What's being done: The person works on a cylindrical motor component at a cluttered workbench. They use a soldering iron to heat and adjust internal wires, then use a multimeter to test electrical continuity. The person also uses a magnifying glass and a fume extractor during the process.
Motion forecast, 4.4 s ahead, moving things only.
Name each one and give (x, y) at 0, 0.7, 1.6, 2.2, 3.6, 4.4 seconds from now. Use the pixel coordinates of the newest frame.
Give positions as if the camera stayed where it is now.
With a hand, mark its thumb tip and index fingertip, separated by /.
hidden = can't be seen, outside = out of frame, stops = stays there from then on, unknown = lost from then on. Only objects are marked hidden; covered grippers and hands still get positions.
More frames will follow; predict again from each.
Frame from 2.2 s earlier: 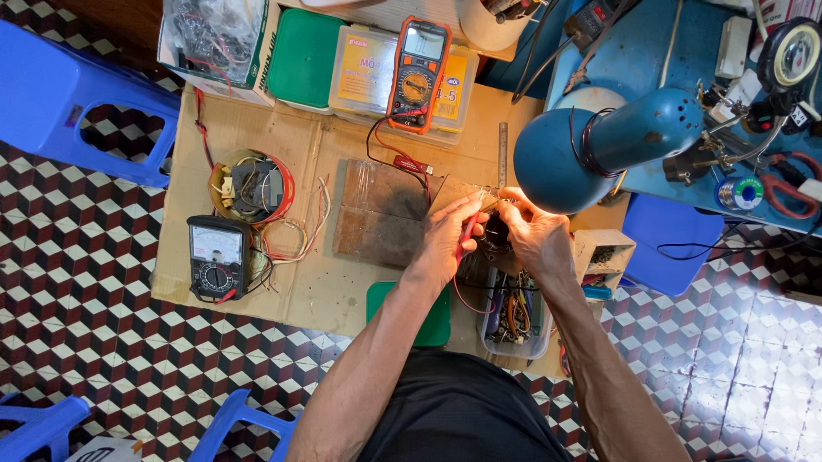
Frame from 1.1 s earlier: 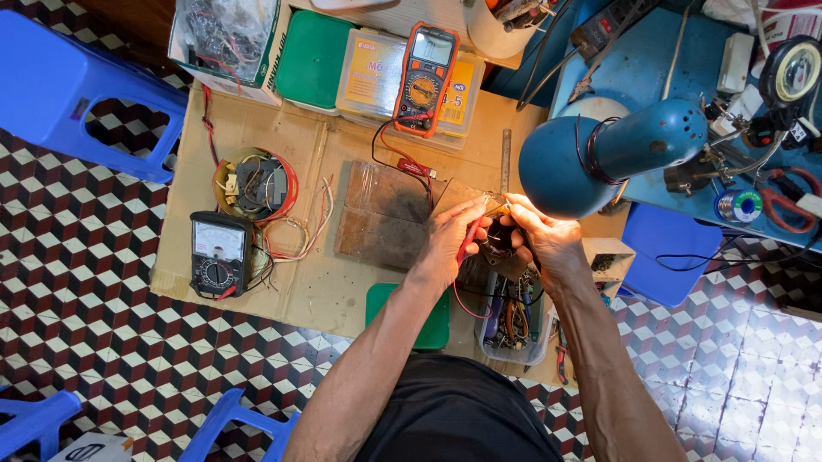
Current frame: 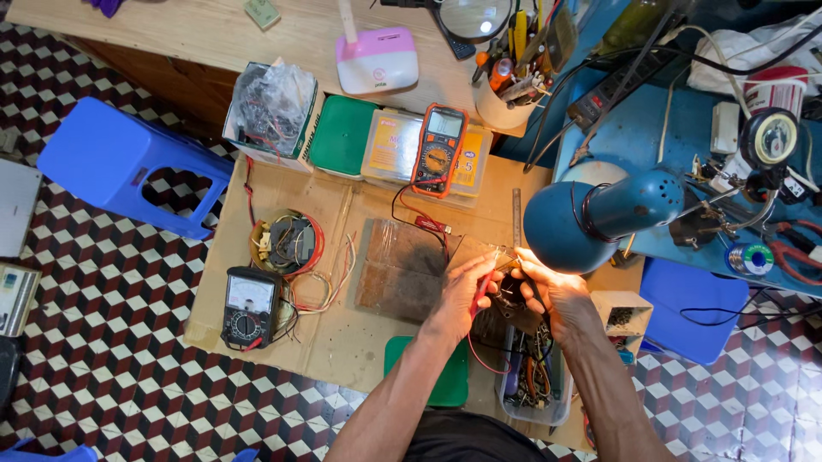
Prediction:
black multimeter probe: (529, 285) (524, 291) (522, 320) (494, 316) stops
left hand: (490, 263)/(495, 256) (490, 264)/(496, 257) (502, 270)/(508, 267) (491, 276)/(501, 272) (487, 272)/(497, 271) (481, 273)/(491, 270)
right hand: (526, 264)/(518, 251) (520, 275)/(512, 261) (533, 302)/(545, 282) (510, 304)/(509, 291) (509, 305)/(505, 293) (502, 304)/(497, 293)

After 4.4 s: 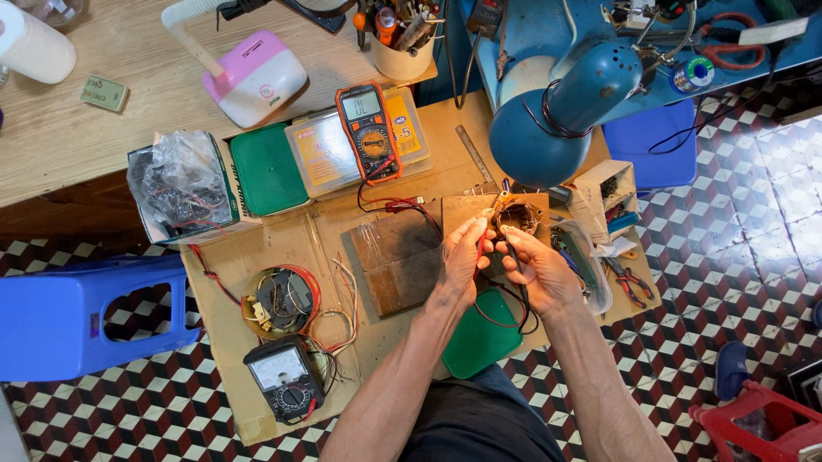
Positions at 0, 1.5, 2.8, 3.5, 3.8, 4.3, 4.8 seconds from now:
red multimeter probe: (483, 240) (467, 307) stops
black multimeter probe: (512, 253) (471, 307) stops
left hand: (481, 222)/(488, 213) (533, 251)/(486, 216) (551, 223)/(495, 217) (547, 228)/(495, 219) (549, 230)/(498, 215) (552, 231)/(496, 213) (556, 236)/(501, 212)
right hand: (517, 237)/(506, 230) (507, 336)/(495, 315) (552, 205)/(532, 199) (553, 209)/(532, 202) (555, 212)/(534, 201) (556, 213)/(534, 197) (557, 220)/(533, 195)

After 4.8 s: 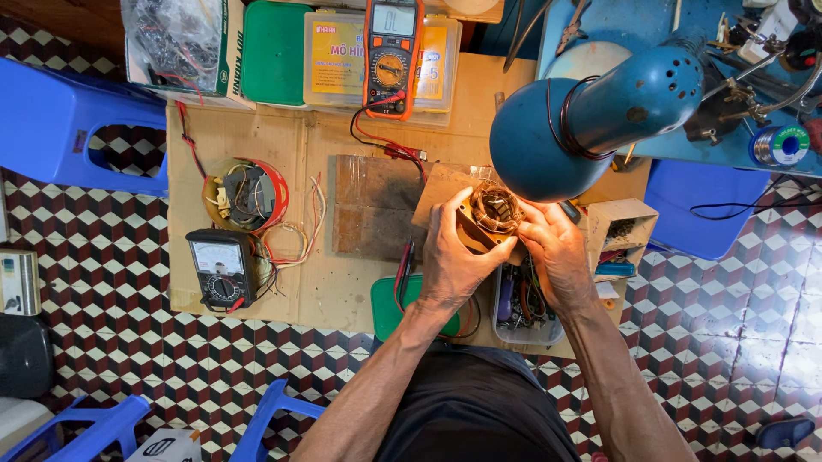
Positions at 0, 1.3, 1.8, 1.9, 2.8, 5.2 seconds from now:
copper-wound motor stator: (489, 214) (482, 215) (482, 215) (482, 215) (484, 216) (528, 217)
left hand: (512, 242)/(469, 188) (490, 248)/(456, 195) (488, 246)/(455, 194) (488, 244)/(454, 193) (490, 247)/(456, 195) outside
right hand: (524, 225)/(518, 186) (530, 218)/(534, 192) (510, 191)/(513, 186) (505, 193)/(509, 189) (517, 196)/(517, 195) (505, 308)/(490, 308)

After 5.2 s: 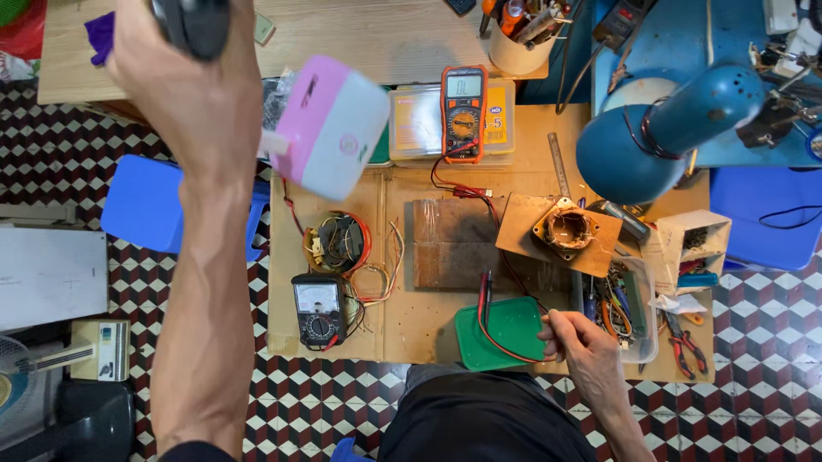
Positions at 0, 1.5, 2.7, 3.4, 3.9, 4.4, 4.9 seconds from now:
copper-wound motor stator: (566, 228) (566, 228) (566, 228) (563, 246) (556, 249) stops
pink and white gooseneck magnifier: (327, 126) (416, 259) (428, 254) stops
left hand: (260, 39)/(217, 54) (489, 261)/(478, 255) (530, 290)/(508, 250) (520, 269)/(519, 236) (522, 270)/(541, 268) (524, 270)/(525, 250) (523, 257)/(524, 254)
right hand: (556, 317)/(542, 321) (604, 272)/(592, 249) (557, 284)/(635, 235) (542, 267)/(580, 219) (547, 267)/(582, 217) (558, 257)/(590, 211) (553, 259)/(579, 221)

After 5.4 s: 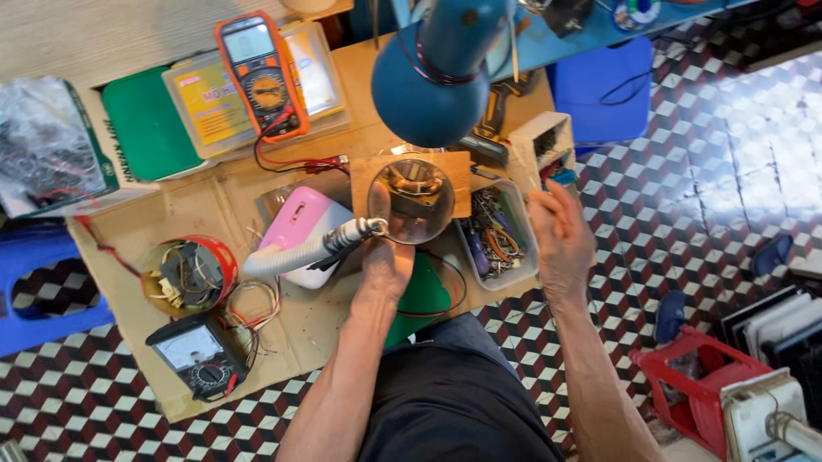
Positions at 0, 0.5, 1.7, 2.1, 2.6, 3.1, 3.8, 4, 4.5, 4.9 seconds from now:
copper-wound motor stator: (415, 186) (425, 191) (434, 188) (430, 183) (424, 179) (417, 179) (437, 180) (445, 178) (448, 182) (449, 184)
long metal tweezers: hidden hidden outside outside outside outside (558, 150) (542, 148) (532, 153) (524, 142)
left hand: (379, 205)/(390, 192) (392, 199)/(411, 182) (401, 181)/(406, 174) (398, 184)/(400, 178) (395, 182)/(399, 178) (389, 183)/(393, 174) (401, 188)/(411, 175) (410, 183)/(415, 174) (422, 185)/(425, 175) (424, 189)/(426, 177)
right hand: (540, 214)/(547, 194) (554, 246)/(548, 242) (616, 1)/outside outside outside outside (531, 147)/(534, 142) (499, 157)/(509, 144) (497, 160)/(506, 148) (487, 152)/(496, 141)

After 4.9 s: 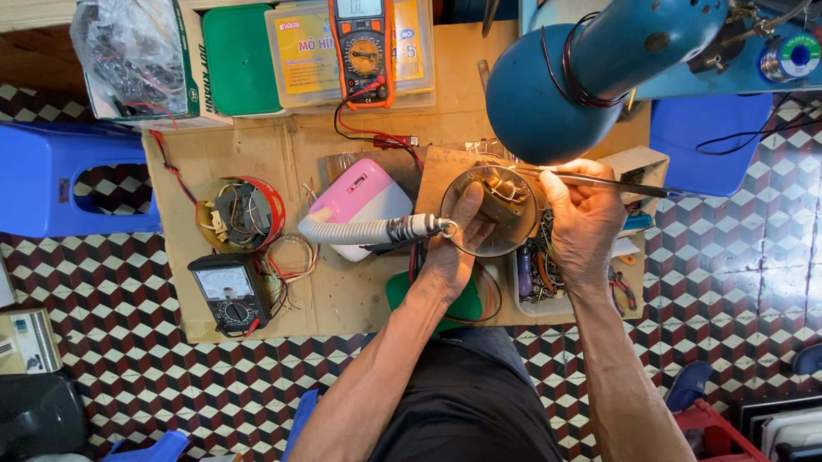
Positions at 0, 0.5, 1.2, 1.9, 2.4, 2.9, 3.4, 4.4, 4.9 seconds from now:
long metal tweezers: (596, 181) (588, 189) (568, 185) (565, 187) (566, 186) (568, 184) (567, 188) (559, 198) (558, 197)
left hand: (473, 196)/(476, 179) (477, 200)/(481, 181) (479, 202)/(485, 182) (480, 202)/(487, 179) (481, 207)/(486, 184) (479, 207)/(485, 186) (476, 207)/(486, 193) (461, 202)/(476, 194) (463, 202)/(477, 193)
right hand: (549, 176)/(563, 166) (540, 183)/(552, 174) (526, 185)/(537, 173) (523, 188)/(533, 176) (520, 191)/(533, 177) (522, 190)/(530, 177) (522, 191)/(534, 178) (516, 193)/(526, 181) (514, 195)/(524, 180)

